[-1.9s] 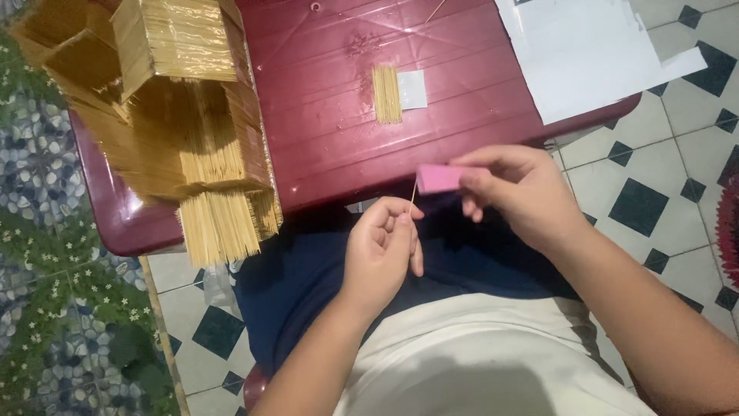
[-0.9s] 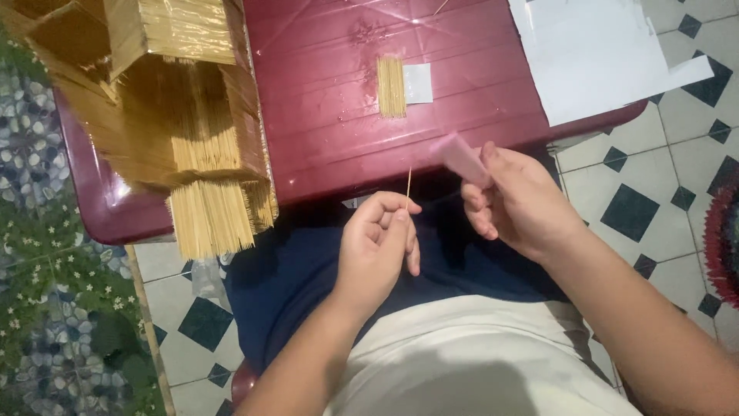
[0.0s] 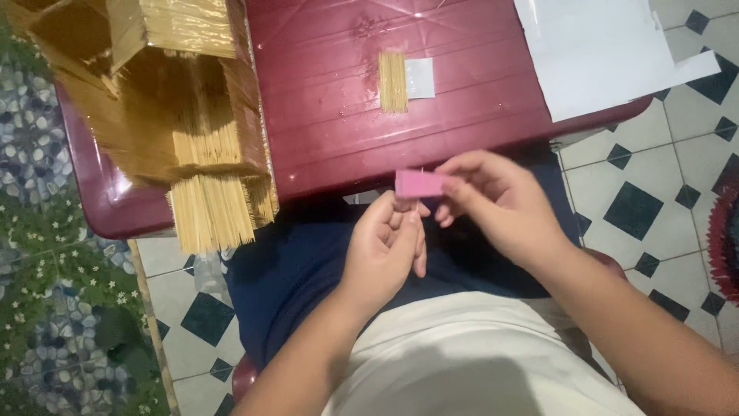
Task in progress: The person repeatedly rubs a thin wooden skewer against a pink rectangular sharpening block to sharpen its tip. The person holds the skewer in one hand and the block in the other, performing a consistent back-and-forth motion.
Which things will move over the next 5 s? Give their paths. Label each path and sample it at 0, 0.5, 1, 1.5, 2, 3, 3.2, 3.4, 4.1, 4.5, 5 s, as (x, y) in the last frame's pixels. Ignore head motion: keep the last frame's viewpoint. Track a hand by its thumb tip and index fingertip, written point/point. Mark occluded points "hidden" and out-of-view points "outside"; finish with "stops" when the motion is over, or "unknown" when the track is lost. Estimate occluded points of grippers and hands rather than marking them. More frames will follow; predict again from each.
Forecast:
pink sharpening block: (424, 184) (422, 196) (449, 154) (431, 175) (436, 178) (436, 179) (441, 165) (437, 169) (428, 198) (434, 164) (418, 189)
thin wooden skewer: (416, 201) (423, 179) (416, 191) (413, 200) (414, 193) (400, 189) (413, 188) (407, 190) (405, 181) (413, 190) (414, 174)
left hand: (415, 218)/(430, 214) (417, 218)/(432, 214) (411, 214)/(427, 213) (410, 217)/(425, 213) (407, 204)/(411, 204) (398, 195)/(408, 180) (410, 205)/(419, 188) (405, 204)/(412, 194) (400, 205)/(402, 199) (408, 204)/(414, 197) (414, 206)/(418, 194)
right hand: (446, 182)/(439, 168) (443, 191)/(437, 179) (471, 157)/(467, 145) (446, 180)/(443, 158) (444, 194)/(444, 171) (454, 193)/(443, 170) (458, 174)/(451, 154) (458, 177)/(451, 153) (452, 196)/(440, 176) (460, 170)/(453, 149) (437, 191)/(431, 174)

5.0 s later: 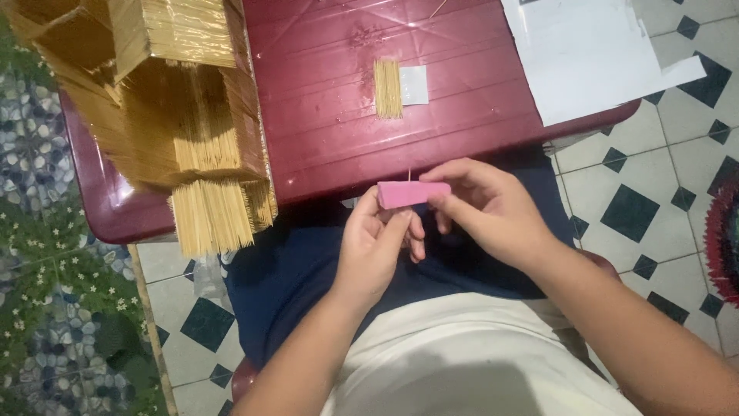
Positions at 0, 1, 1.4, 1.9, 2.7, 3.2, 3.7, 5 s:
pink sharpening block: (412, 193) (432, 165) (421, 185) (432, 167) (427, 175) (411, 205) (438, 166) (410, 201)
thin wooden skewer: (409, 178) (409, 194) (408, 203) (411, 192) (409, 195) (410, 186) (410, 192) (406, 184)
right hand: (431, 195)/(425, 178) (453, 171)/(449, 154) (442, 187)/(436, 167) (451, 174)/(448, 160) (452, 177)/(447, 161) (434, 200)/(428, 192) (460, 171)/(460, 158) (433, 200)/(434, 185)

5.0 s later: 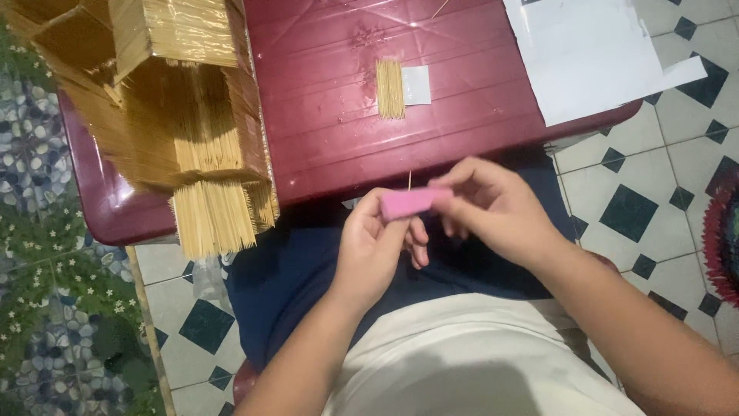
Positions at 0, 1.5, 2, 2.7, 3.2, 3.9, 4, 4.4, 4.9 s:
pink sharpening block: (413, 202) (450, 154) (450, 161) (437, 176) (452, 173) (442, 163) (430, 169) (438, 163) (413, 197)
thin wooden skewer: (409, 185) (407, 206) (409, 214) (440, 210) (420, 200) (417, 190) (409, 191) (416, 189) (416, 180)
left hand: (409, 212)/(413, 206) (409, 213)/(411, 207) (411, 212)/(406, 209) (440, 222)/(436, 219) (417, 210)/(426, 205) (417, 210)/(425, 201) (416, 210)/(424, 202) (411, 205)/(426, 200) (413, 216)/(421, 198)
right hand: (437, 201)/(437, 186) (471, 160)/(470, 143) (477, 164)/(466, 143) (462, 180)/(445, 163) (479, 170)/(471, 152) (463, 170)/(466, 157) (446, 189)/(454, 166) (458, 171)/(462, 156) (438, 204)/(436, 182)

